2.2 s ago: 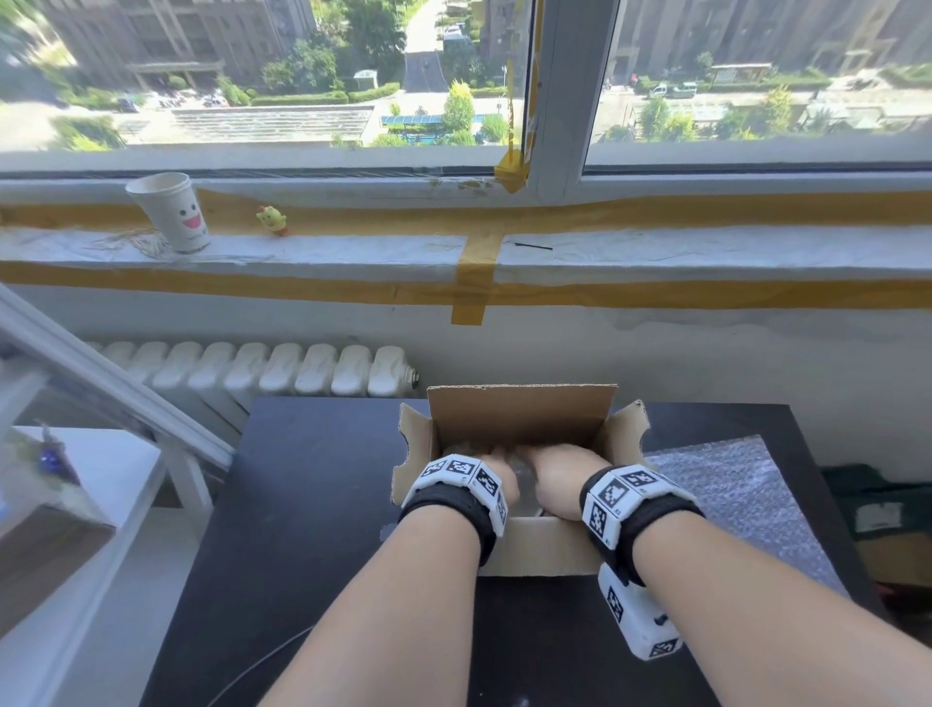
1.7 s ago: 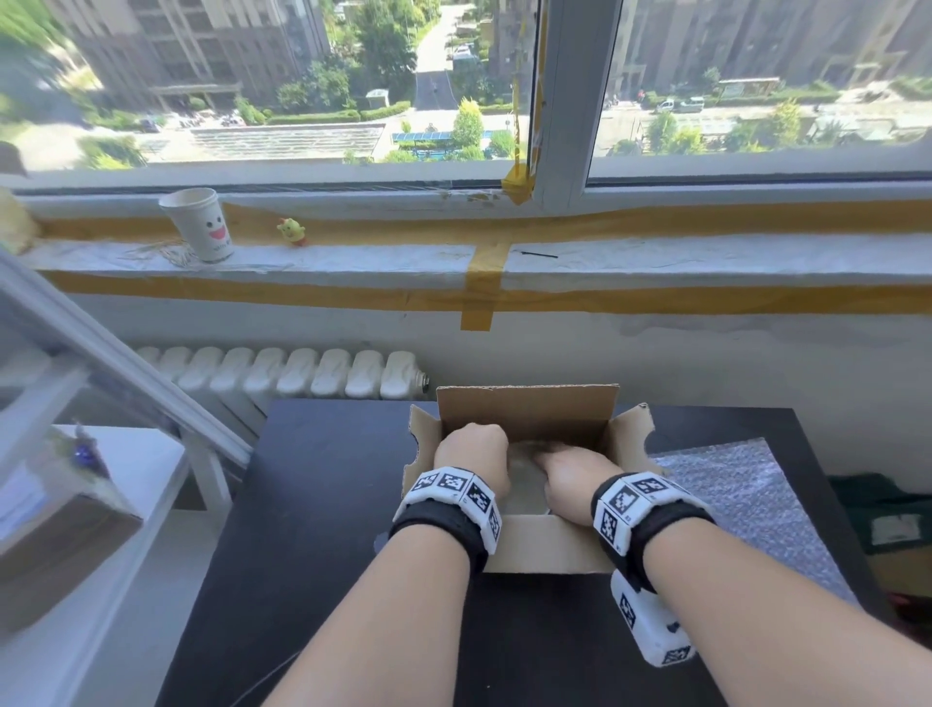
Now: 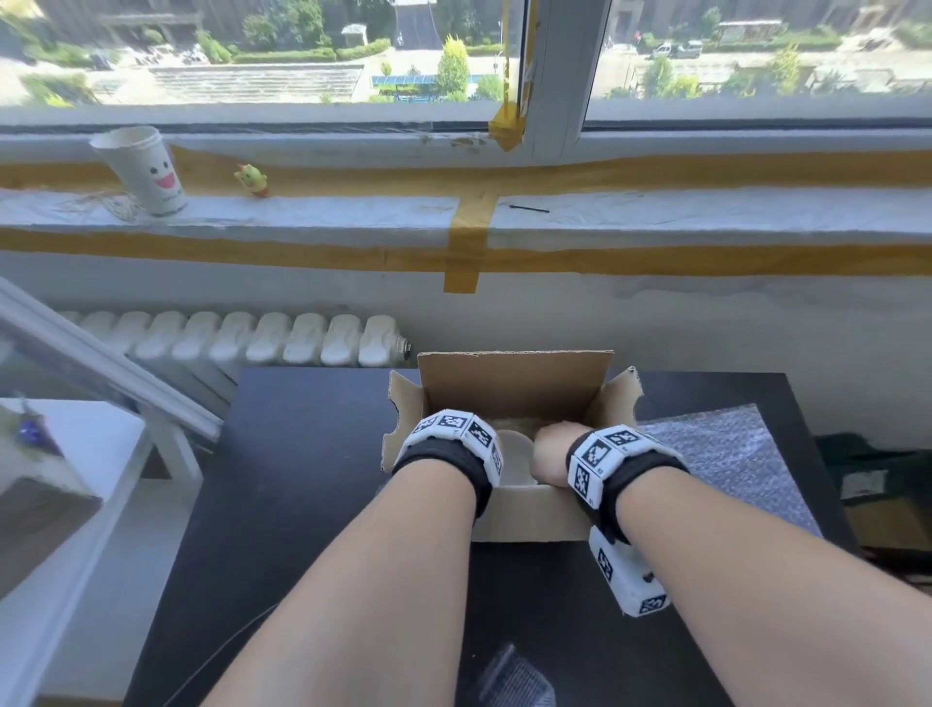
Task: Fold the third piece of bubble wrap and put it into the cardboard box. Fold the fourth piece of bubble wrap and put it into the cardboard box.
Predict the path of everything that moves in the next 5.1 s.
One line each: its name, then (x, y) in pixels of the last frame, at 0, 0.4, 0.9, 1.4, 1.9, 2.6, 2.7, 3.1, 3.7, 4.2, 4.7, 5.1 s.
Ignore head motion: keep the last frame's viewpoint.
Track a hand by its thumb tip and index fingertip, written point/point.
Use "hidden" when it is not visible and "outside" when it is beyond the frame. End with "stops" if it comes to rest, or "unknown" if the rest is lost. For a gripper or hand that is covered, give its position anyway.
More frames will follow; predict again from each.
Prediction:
cardboard box: (514, 448) (519, 451) (535, 451) (522, 463) (533, 511) (530, 483) (533, 486) (502, 467) stops
bubble wrap sheet: (728, 464) (728, 464) (728, 464) (728, 464) (728, 464) (728, 464) (728, 464) (728, 464) (728, 464) (707, 509) (738, 466) (758, 370)
folded bubble wrap: (520, 434) (584, 520) stops
right hand: (547, 462)/(552, 466) (553, 434)/(534, 419) (585, 413)/(562, 409) (553, 437)/(602, 391) (561, 418)/(545, 398) (609, 398)/(593, 390) (605, 397)/(592, 390) (690, 390)/(686, 391) (777, 463)/(771, 465) (779, 505)/(767, 510) (831, 456)/(789, 441) (898, 369)/(851, 352)

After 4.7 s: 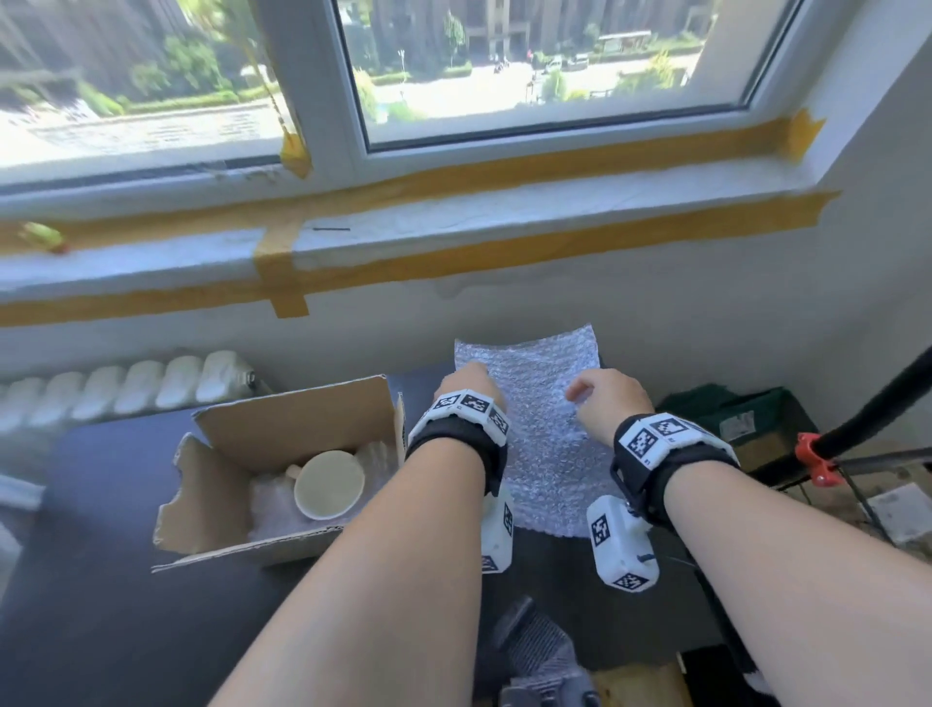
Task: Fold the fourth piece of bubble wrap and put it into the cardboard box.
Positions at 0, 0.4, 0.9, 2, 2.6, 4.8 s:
bubble wrap sheet: (539, 430) (508, 360) (349, 402) (213, 398) (264, 467) (317, 451)
left hand: (480, 400)/(487, 383) (450, 335)/(443, 295) (299, 319)/(290, 311) (183, 374)/(206, 363) (244, 452)/(265, 454) (298, 454)/(305, 449)
right hand: (592, 406)/(565, 399) (589, 322)/(559, 315) (439, 354)/(443, 308) (375, 372)/(345, 349) (370, 423)/(353, 429) (338, 455)/(359, 442)

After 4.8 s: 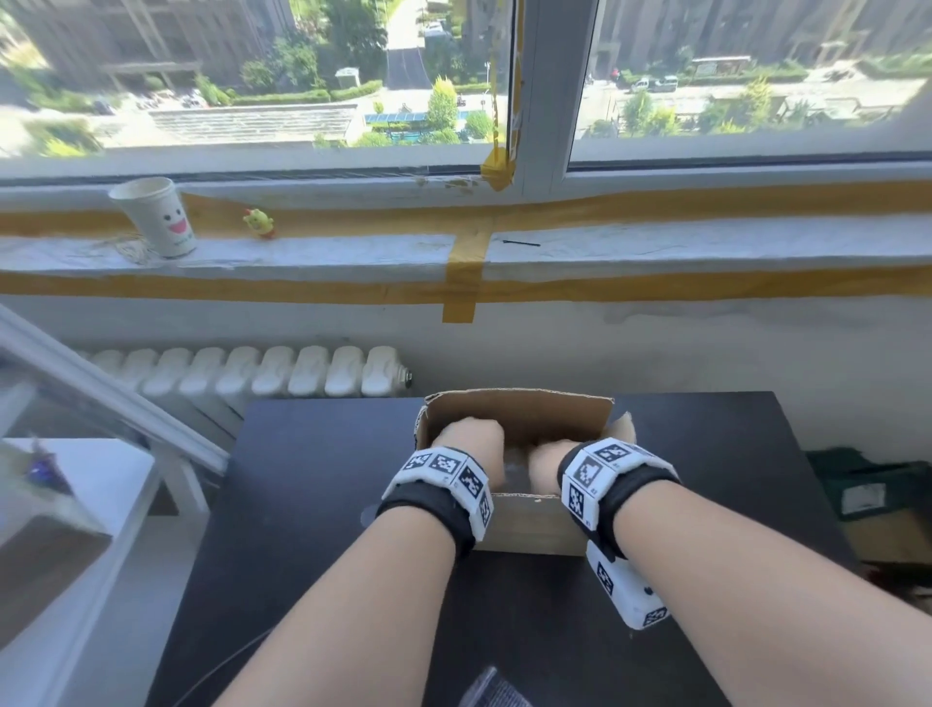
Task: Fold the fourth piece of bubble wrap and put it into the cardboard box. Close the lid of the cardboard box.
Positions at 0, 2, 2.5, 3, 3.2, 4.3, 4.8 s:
bubble wrap sheet: (515, 469) (524, 489) (509, 511) stops
right hand: (522, 474)/(532, 462) (573, 456)/(537, 463) (593, 413)/(560, 427) (607, 447)/(586, 421) (605, 455)/(592, 411) (615, 460)/(579, 406) (590, 462)/(583, 478)

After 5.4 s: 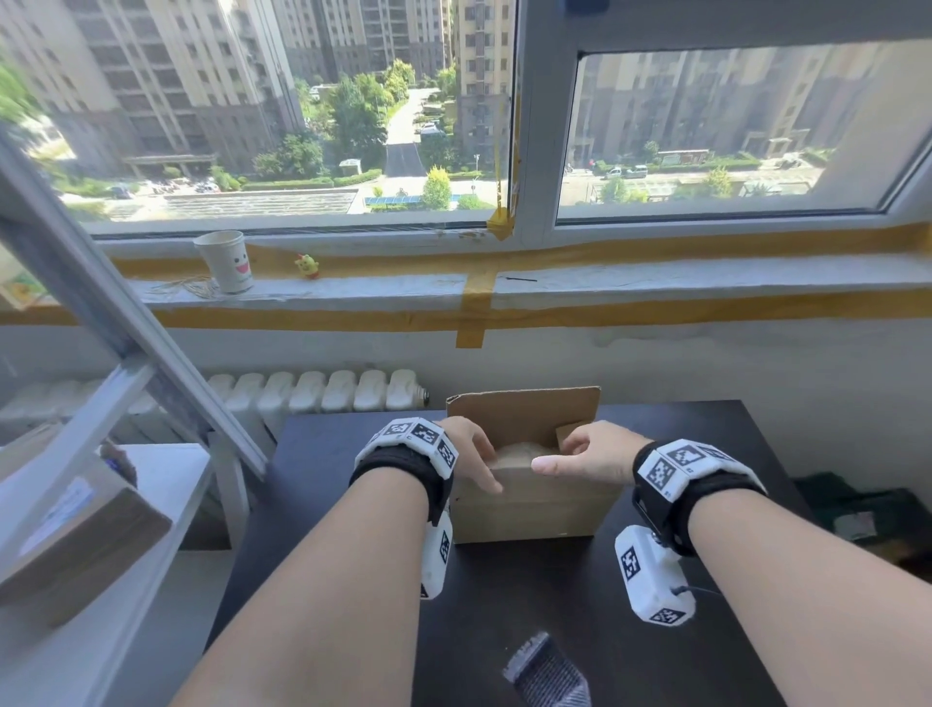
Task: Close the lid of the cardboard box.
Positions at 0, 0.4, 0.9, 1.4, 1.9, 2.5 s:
cardboard box: (527, 469) (527, 470) (526, 473) (526, 478) (541, 441) (548, 420)
left hand: (501, 490)/(492, 454) (479, 470)/(462, 448) (484, 469)/(475, 414) (483, 446)/(449, 405) (501, 416)/(480, 429) (506, 392)/(481, 386)
right hand: (531, 460)/(563, 451) (558, 480)/(569, 449) (562, 475)/(572, 391) (562, 469)/(570, 411) (582, 431)/(587, 393) (585, 404)/(591, 370)

